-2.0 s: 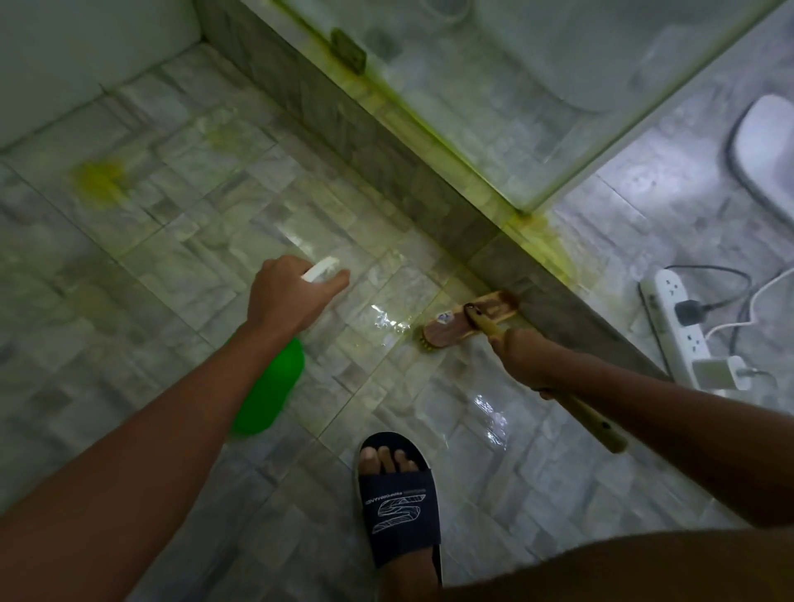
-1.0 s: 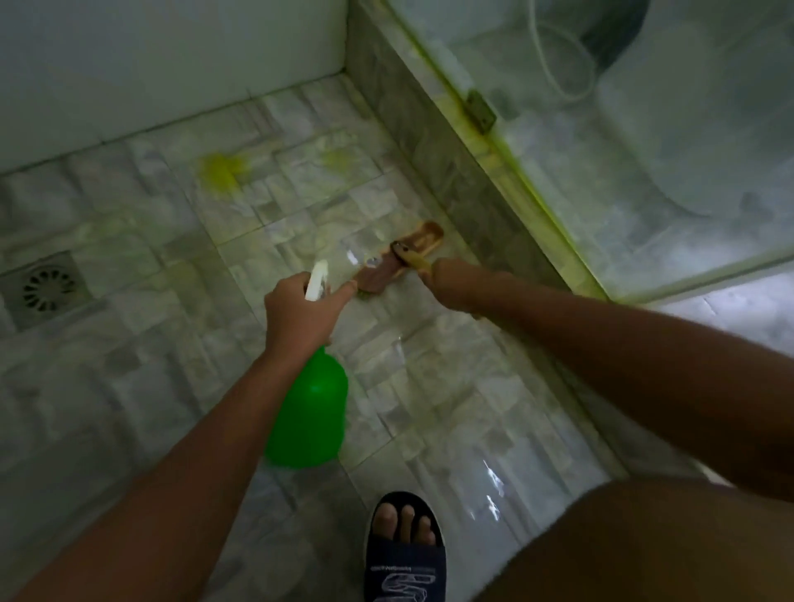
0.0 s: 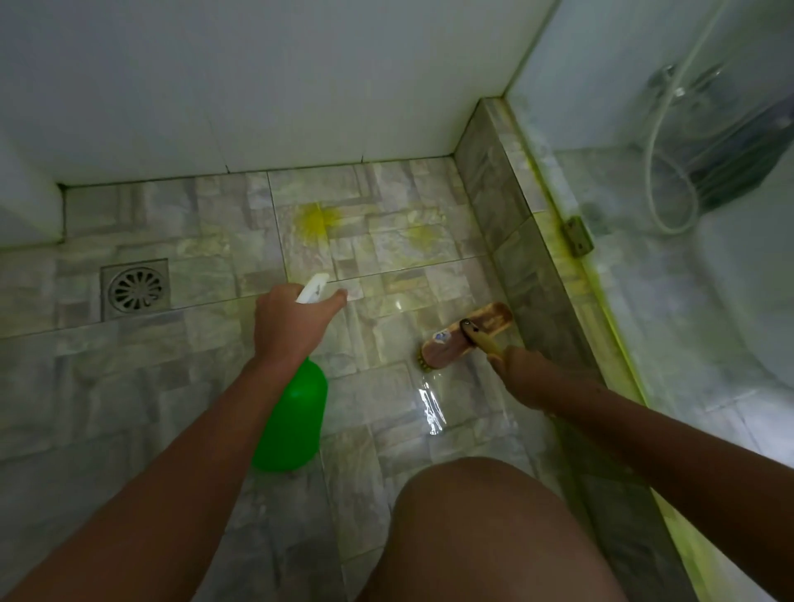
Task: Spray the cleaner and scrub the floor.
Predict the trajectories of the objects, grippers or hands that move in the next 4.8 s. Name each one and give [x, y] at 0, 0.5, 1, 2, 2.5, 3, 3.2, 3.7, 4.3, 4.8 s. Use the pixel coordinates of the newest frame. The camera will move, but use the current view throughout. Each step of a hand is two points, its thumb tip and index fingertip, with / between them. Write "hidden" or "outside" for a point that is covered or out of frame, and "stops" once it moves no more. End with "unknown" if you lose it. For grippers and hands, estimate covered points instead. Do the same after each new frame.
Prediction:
green spray bottle: [298, 400] [276, 358] [227, 381] [202, 446] [175, 468] [173, 459] [182, 455] [229, 396] [201, 390] [145, 419]
wooden scrub brush: [479, 339] [463, 284] [385, 230] [253, 195] [333, 329] [260, 284] [372, 282] [420, 241] [301, 220] [345, 228]
left hand: [352, 287]/[319, 316] [313, 253]/[278, 274] [271, 270]/[238, 299] [228, 315]/[201, 353] [189, 323]/[176, 366] [185, 320]/[156, 366] [199, 315]/[177, 356] [254, 272]/[233, 304] [208, 263]/[206, 298] [147, 293]/[103, 333]
right hand: [493, 355]/[505, 368] [474, 294]/[485, 311] [395, 239]/[415, 249] [276, 203]/[272, 206] [341, 348]/[368, 357] [268, 299]/[302, 310] [379, 296]/[410, 310] [428, 255]/[456, 273] [317, 220]/[343, 215] [361, 233]/[386, 225]

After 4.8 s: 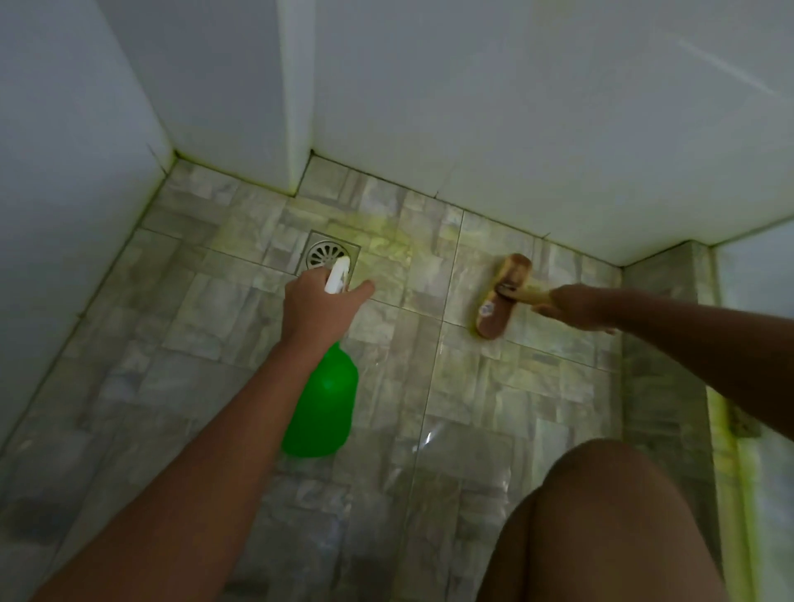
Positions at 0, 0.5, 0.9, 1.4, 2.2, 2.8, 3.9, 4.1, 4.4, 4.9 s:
green spray bottle: [326, 387] [327, 389] [399, 382] [451, 372] [415, 371] [372, 383] [264, 383] [264, 389] [248, 393] [255, 393]
wooden scrub brush: [519, 294] [418, 243] [551, 345] [613, 330] [474, 239] [516, 272] [384, 243] [417, 213] [412, 196] [362, 242]
left hand: [370, 283]/[334, 303] [379, 283]/[356, 309] [471, 298]/[438, 311] [549, 308]/[502, 308] [486, 293]/[450, 304] [435, 275]/[400, 300] [318, 277]/[280, 295] [320, 282]/[278, 296] [309, 283]/[285, 307] [318, 280]/[285, 312]
right hand: [536, 308]/[556, 310] [431, 260]/[454, 267] [558, 363]/[571, 378] [626, 339]/[621, 331] [483, 249]/[498, 256] [528, 282]/[545, 287] [398, 262]/[391, 261] [421, 237]/[419, 247] [406, 227]/[410, 232] [370, 257]/[364, 269]

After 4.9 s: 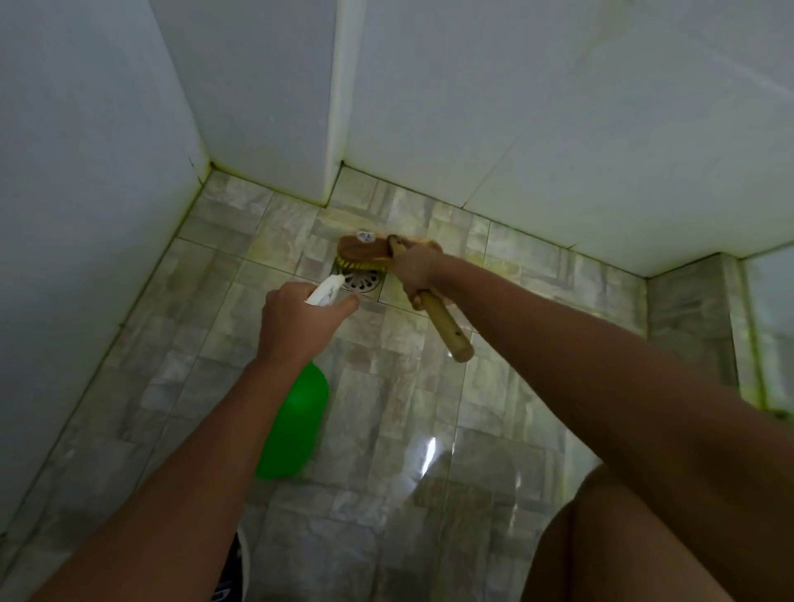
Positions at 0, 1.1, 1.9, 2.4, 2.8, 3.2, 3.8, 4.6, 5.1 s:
green spray bottle: [299, 406] [303, 403] [311, 426] [312, 420] [303, 412] [298, 416] [230, 430] [197, 443] [199, 452]
wooden scrub brush: [399, 254] [464, 297] [507, 324] [429, 270] [426, 224] [381, 257] [229, 203] [261, 258] [218, 235]
left hand: [360, 293]/[326, 325] [362, 297]/[332, 314] [387, 320]/[358, 341] [369, 302]/[340, 333] [348, 297]/[317, 325] [325, 293]/[308, 325] [195, 310]/[181, 339] [185, 308]/[186, 336] [190, 314]/[193, 331]
right hand: [406, 269]/[401, 281] [472, 299]/[498, 313] [514, 330]/[536, 353] [426, 274]/[444, 293] [427, 229]/[429, 252] [390, 272]/[385, 265] [252, 202]/[251, 192] [295, 261]/[274, 255] [257, 249]/[235, 238]

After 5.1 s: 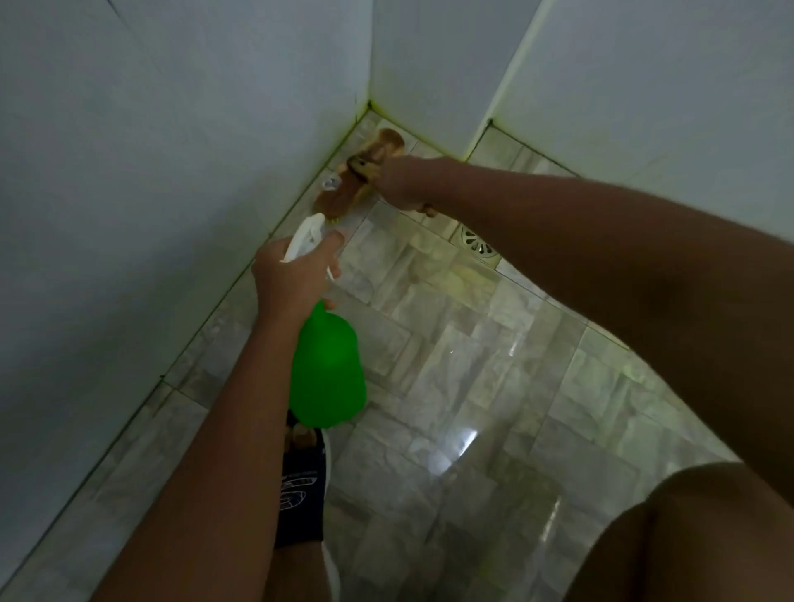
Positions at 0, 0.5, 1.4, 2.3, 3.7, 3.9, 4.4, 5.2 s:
green spray bottle: [325, 355] [371, 357] [398, 361] [393, 359] [405, 363] [412, 370] [542, 385] [518, 395]
wooden scrub brush: [367, 170] [481, 237] [518, 272] [530, 186] [520, 226] [549, 249] outside [749, 397]
left hand: [343, 232]/[344, 247] [413, 237]/[413, 250] [473, 261]/[448, 278] [466, 258]/[427, 278] [493, 272]/[456, 273] [509, 284]/[463, 300] [670, 350]/[616, 339] [636, 336]/[587, 339]
right hand: [399, 190]/[379, 177] [494, 239]/[489, 240] [520, 294]/[515, 284] [529, 200]/[529, 199] [538, 242]/[533, 208] [565, 261]/[558, 258] outside [767, 408]/[784, 425]

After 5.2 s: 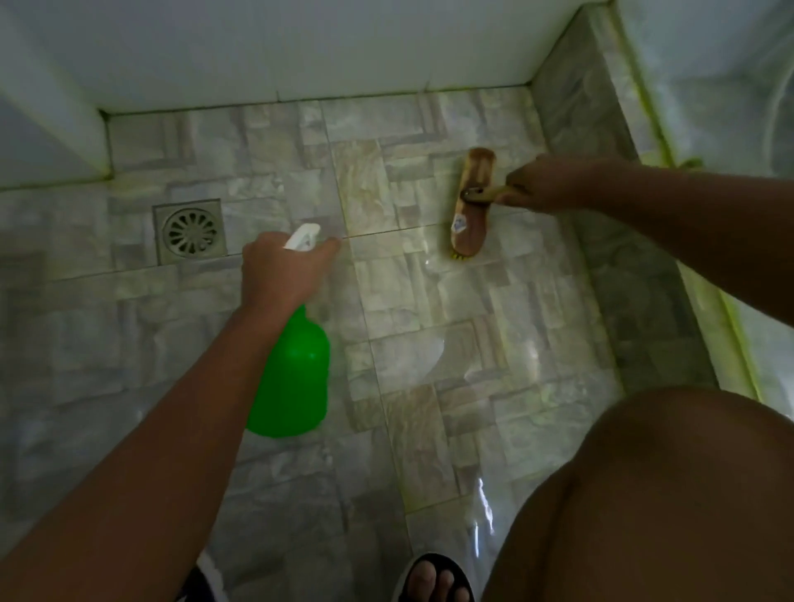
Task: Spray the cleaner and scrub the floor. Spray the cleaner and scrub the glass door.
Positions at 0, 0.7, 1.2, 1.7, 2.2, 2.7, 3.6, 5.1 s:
green spray bottle: [294, 362] [177, 421] [206, 388] [279, 345] [300, 341] [282, 343] [170, 387] hidden
wooden scrub brush: [486, 196] [258, 223] [264, 199] [479, 230] [474, 229] [490, 189] [266, 219] hidden
left hand: [341, 230]/[322, 260] [145, 281]/[150, 312] [205, 240]/[203, 285] [329, 217]/[301, 254] [357, 216]/[327, 252] [310, 228]/[281, 251] [145, 246]/[147, 280] unknown
right hand: [498, 197]/[523, 197] [268, 220]/[289, 218] [271, 195]/[278, 203] [485, 237]/[482, 229] [477, 235]/[479, 234] [499, 197]/[496, 174] [265, 225]/[275, 217] unknown

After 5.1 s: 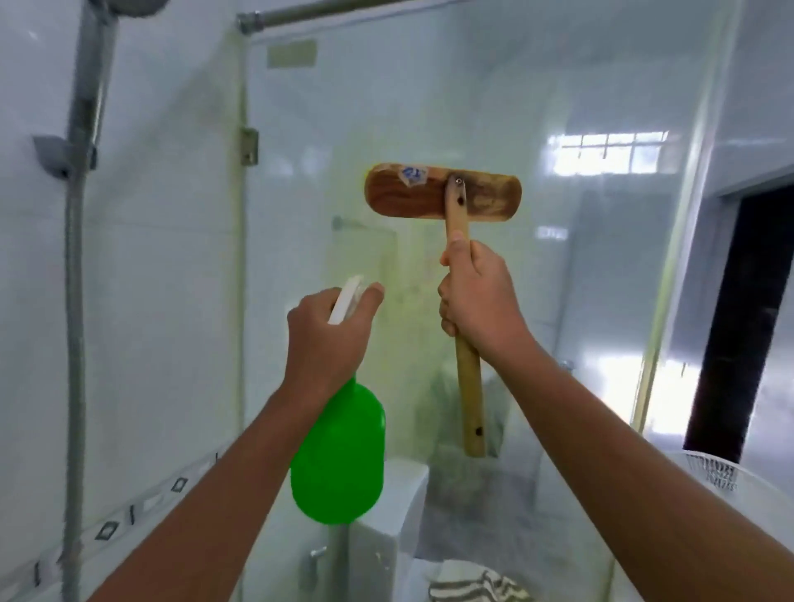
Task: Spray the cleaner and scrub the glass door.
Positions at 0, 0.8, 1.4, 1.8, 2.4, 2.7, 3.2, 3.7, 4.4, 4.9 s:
green spray bottle: [340, 428] [384, 290] [375, 288] [367, 287] [327, 261] [302, 263] [252, 268] [206, 297] [219, 289] [254, 304]
wooden scrub brush: [457, 223] [554, 28] [530, 142] [546, 69] [483, 117] outside [349, 176] [357, 90] [341, 169] [456, 67]
left hand: [374, 280]/[363, 325] [446, 132]/[431, 179] [427, 126]/[420, 175] [416, 141]/[409, 186] [370, 115]/[368, 160] [340, 121]/[333, 161] [291, 118]/[286, 163] [258, 158]/[254, 194] [259, 143]/[260, 183] [296, 162]/[296, 200]
right hand: [460, 234]/[444, 265] [559, 27]/[544, 85] [524, 147]/[528, 187] [541, 76]/[541, 73] [479, 120]/[491, 148] [493, 46]/[506, 40] [345, 185]/[356, 184] [360, 107]/[359, 88] [353, 182]/[355, 174] [450, 79]/[471, 106]

